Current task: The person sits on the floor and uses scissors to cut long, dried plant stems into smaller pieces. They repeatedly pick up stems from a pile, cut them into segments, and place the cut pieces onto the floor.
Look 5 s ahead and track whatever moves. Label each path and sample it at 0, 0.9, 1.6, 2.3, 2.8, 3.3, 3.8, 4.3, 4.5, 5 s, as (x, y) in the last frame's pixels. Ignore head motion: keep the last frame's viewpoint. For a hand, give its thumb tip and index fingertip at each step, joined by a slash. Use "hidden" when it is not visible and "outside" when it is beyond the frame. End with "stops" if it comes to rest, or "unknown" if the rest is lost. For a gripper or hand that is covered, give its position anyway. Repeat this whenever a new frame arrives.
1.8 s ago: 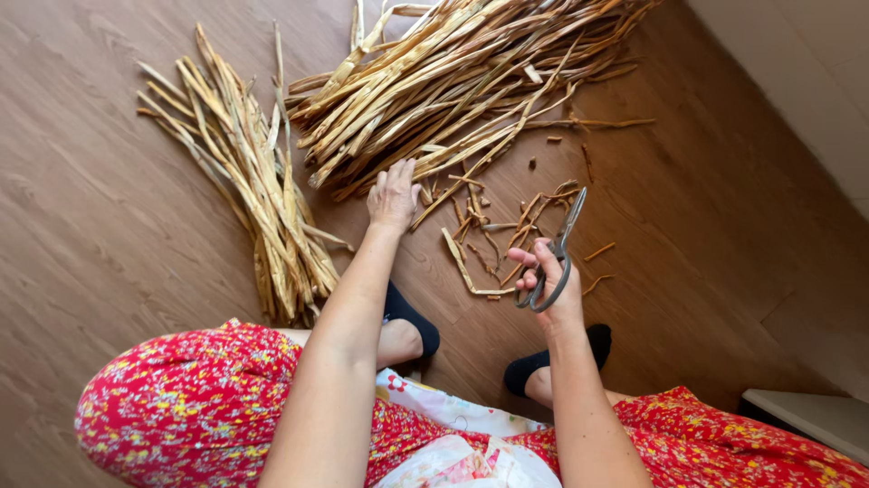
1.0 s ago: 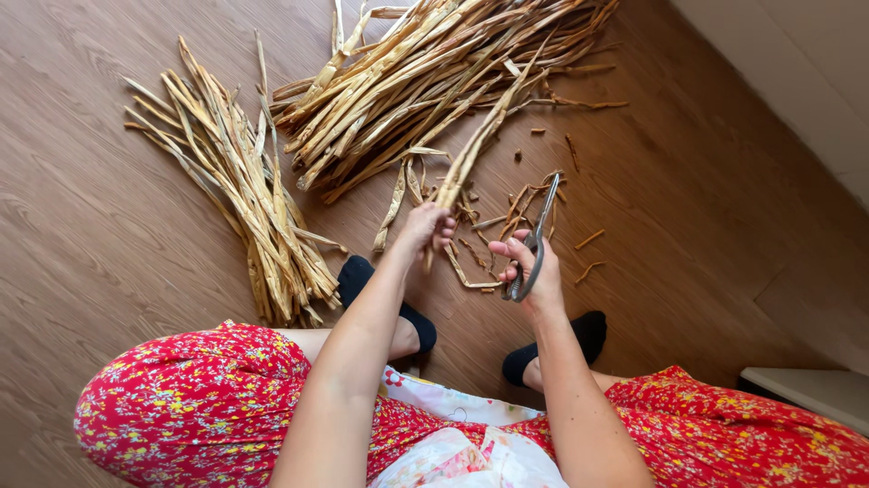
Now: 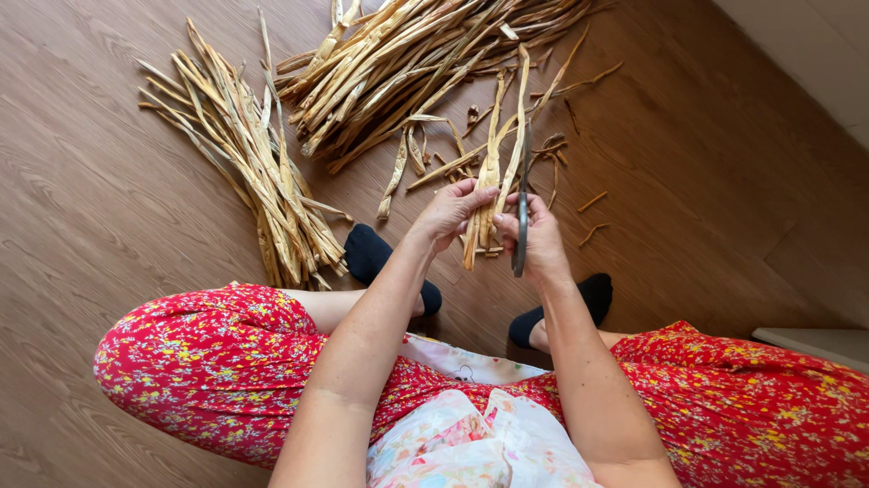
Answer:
metal scissors with dark handles: (523, 201) (515, 209) (520, 214) (520, 222) (530, 216) (523, 222) (543, 210) (595, 191) (669, 199) (562, 242)
small bunch of dried stems: (498, 156) (490, 162) (476, 177) (432, 191) (438, 198) (438, 192) (441, 196) (521, 217) (551, 211) (435, 202)
left hand: (492, 189)/(496, 190) (482, 181)/(492, 172) (492, 206)/(499, 190) (458, 182)/(470, 181) (457, 189)/(474, 198) (457, 190)/(467, 193) (464, 196)/(466, 208) (514, 237)/(497, 210) (520, 239)/(517, 278) (403, 135)/(427, 127)
right hand: (496, 215)/(509, 201) (491, 221)/(503, 210) (502, 219)/(500, 216) (499, 244)/(510, 212) (508, 229)/(514, 212) (503, 237)/(507, 221) (518, 215)/(525, 208) (548, 200)/(568, 185) (600, 198)/(635, 180) (501, 258)/(521, 229)

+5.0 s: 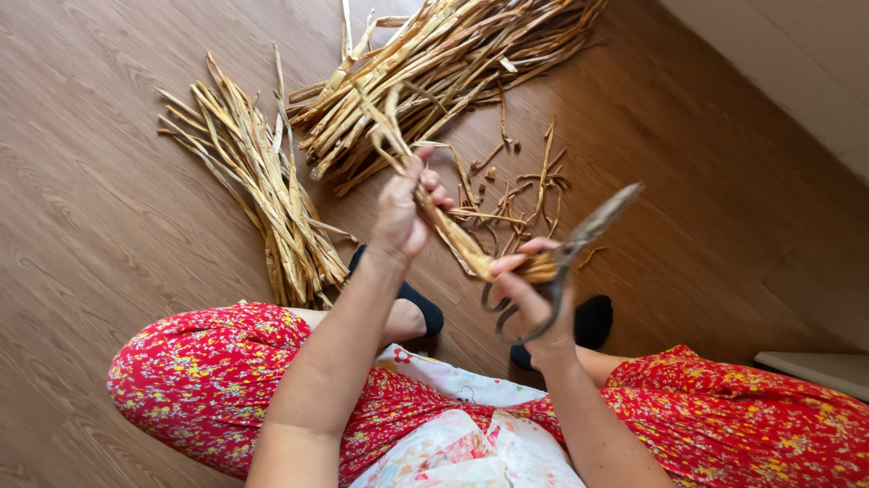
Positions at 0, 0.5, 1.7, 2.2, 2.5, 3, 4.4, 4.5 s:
metal scissors with dark handles: (562, 260) (496, 295) (532, 236) (530, 244) (542, 243) (540, 240) (490, 257) (497, 253)
small bunch of dried stems: (441, 221) (393, 225) (381, 240) (365, 225) (365, 217) (369, 234) (474, 215) (474, 221)
left hand: (412, 158)/(434, 151) (385, 161)/(406, 160) (431, 231)/(437, 243) (406, 223)/(417, 226) (401, 220)/(407, 211) (411, 232)/(422, 227) (481, 205)/(495, 214) (491, 215)/(494, 207)
right hand: (504, 275)/(523, 248) (476, 294)/(479, 269) (507, 255)/(532, 226) (513, 258)/(518, 239) (528, 253)/(523, 240) (525, 249)/(522, 242) (460, 277)/(476, 250) (472, 271)/(483, 250)

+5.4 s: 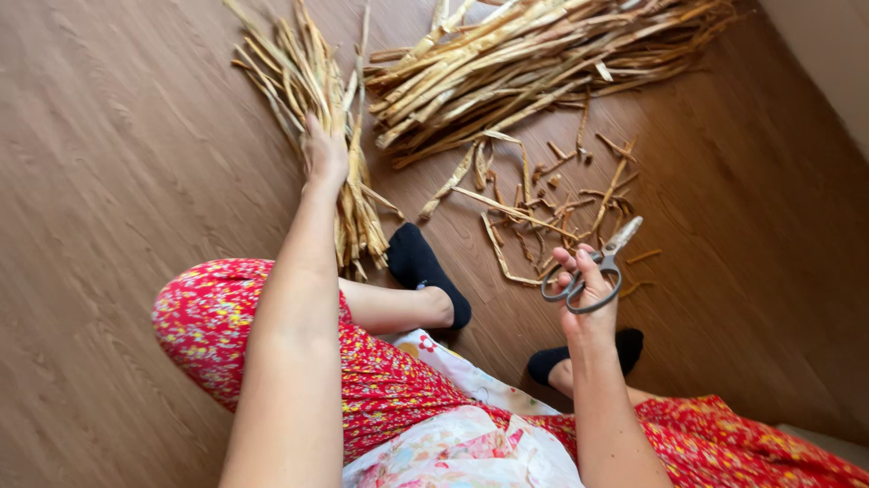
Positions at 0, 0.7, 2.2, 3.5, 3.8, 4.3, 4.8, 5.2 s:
metal scissors with dark handles: (597, 263) (610, 269) (598, 252) (591, 256) (582, 254) stops
thicker bunch of long dried stems: hidden hidden (546, 152) (485, 130) (493, 141) (500, 105) (513, 122) (485, 138)
left hand: (336, 122)/(304, 103) (475, 202)/(485, 189) (545, 205)/(540, 198) (444, 144)/(434, 142) (427, 178)/(418, 161) (475, 118)/(473, 126) (469, 151)/(464, 148) (435, 197)/(407, 171)
right hand: (582, 255)/(585, 249) (594, 259)/(598, 254) (568, 244)/(582, 241) (560, 261)/(574, 249) (553, 260)/(564, 250) stops

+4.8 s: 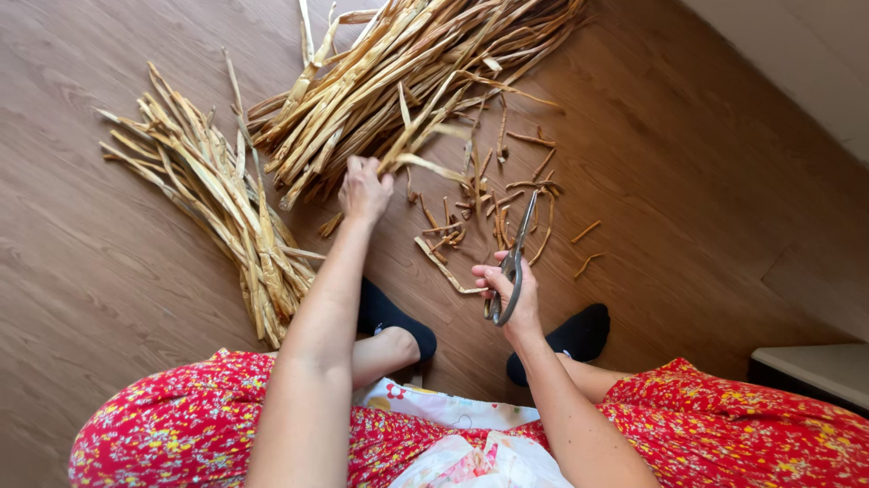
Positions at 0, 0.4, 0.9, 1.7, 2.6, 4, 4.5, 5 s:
metal scissors with dark handles: (516, 258) (515, 257) (520, 261) (495, 266) (523, 284) (550, 258) (568, 252) (552, 258)
thicker bunch of long dried stems: (418, 136) (398, 156) (421, 153) (473, 190) (482, 276) (445, 324) (439, 297) (451, 320)
left hand: (384, 177)/(378, 175) (366, 230)/(330, 211) (425, 191)/(430, 192) (483, 257)/(500, 253) (481, 296)/(487, 268) (476, 295)/(491, 309) (468, 276)/(474, 290) (481, 294)/(483, 324)
right hand: (491, 268)/(498, 255) (491, 267)/(498, 257) (492, 271)/(500, 257) (475, 283)/(495, 260) (534, 289)/(499, 295) (509, 286)/(527, 251) (534, 272)/(559, 242) (509, 279)/(532, 250)

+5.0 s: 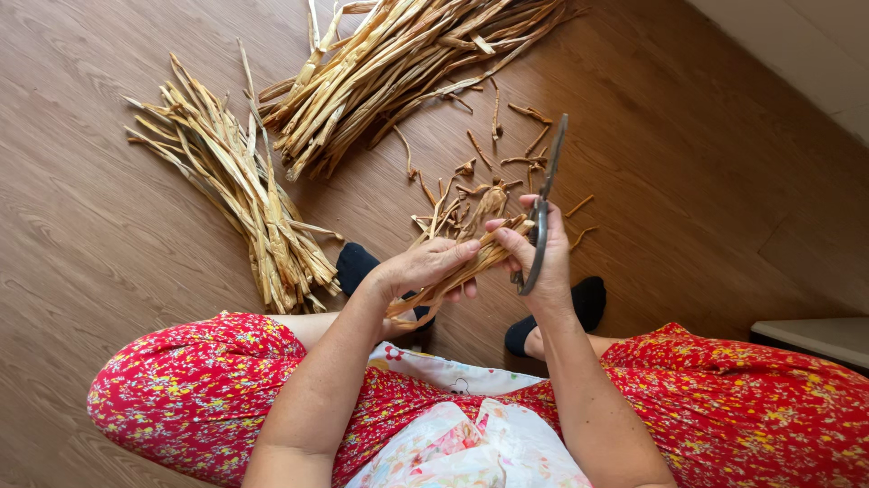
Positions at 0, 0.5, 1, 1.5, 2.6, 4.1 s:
metal scissors with dark handles: (542, 206) (559, 202) (598, 201) (628, 206) (478, 264) (477, 244)
thicker bunch of long dried stems: (448, 271) (458, 272) (470, 239) (480, 219) (330, 194) (400, 228)
left hand: (475, 243)/(480, 277) (485, 249)/(492, 270) (464, 252)/(469, 237) (516, 264)/(537, 277) (239, 96)/(269, 102) (428, 215)/(433, 207)
right hand: (501, 228)/(523, 201) (515, 225)/(542, 196) (548, 214)/(576, 191) (564, 209)/(606, 193) (460, 286)/(465, 266) (463, 274)/(482, 239)

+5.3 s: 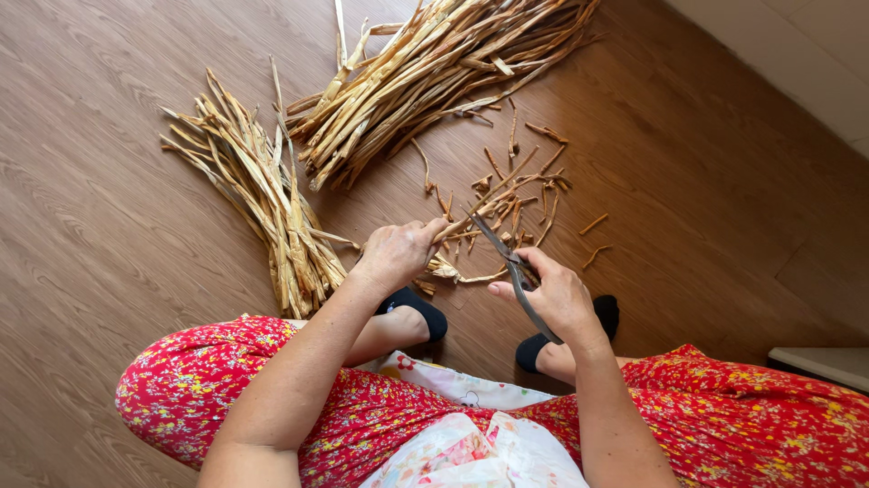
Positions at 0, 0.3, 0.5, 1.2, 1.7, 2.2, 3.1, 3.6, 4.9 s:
metal scissors with dark handles: (513, 264) (534, 253) (545, 244) (513, 258) (530, 244) (526, 255) (491, 274) (590, 249) (578, 235)
thicker bunch of long dried stems: (414, 248) (417, 246) (411, 236) (408, 238) (417, 246) (403, 236) (477, 240) (543, 242) hidden
left hand: (443, 242)/(441, 222) (442, 236)/(447, 227) (435, 223)/(436, 219) (431, 212)/(435, 223) (447, 238)/(454, 234) (430, 206)/(431, 220) (498, 224)/(508, 226) (476, 280)/(479, 271) (416, 211)/(419, 206)
right hand: (490, 289)/(514, 260) (510, 261)/(518, 252) (524, 249)/(527, 246) (495, 271)/(502, 265) (513, 253)/(517, 247) (508, 259)/(510, 253) (456, 286)/(469, 257) (570, 228)/(579, 221) (559, 230)/(563, 225)

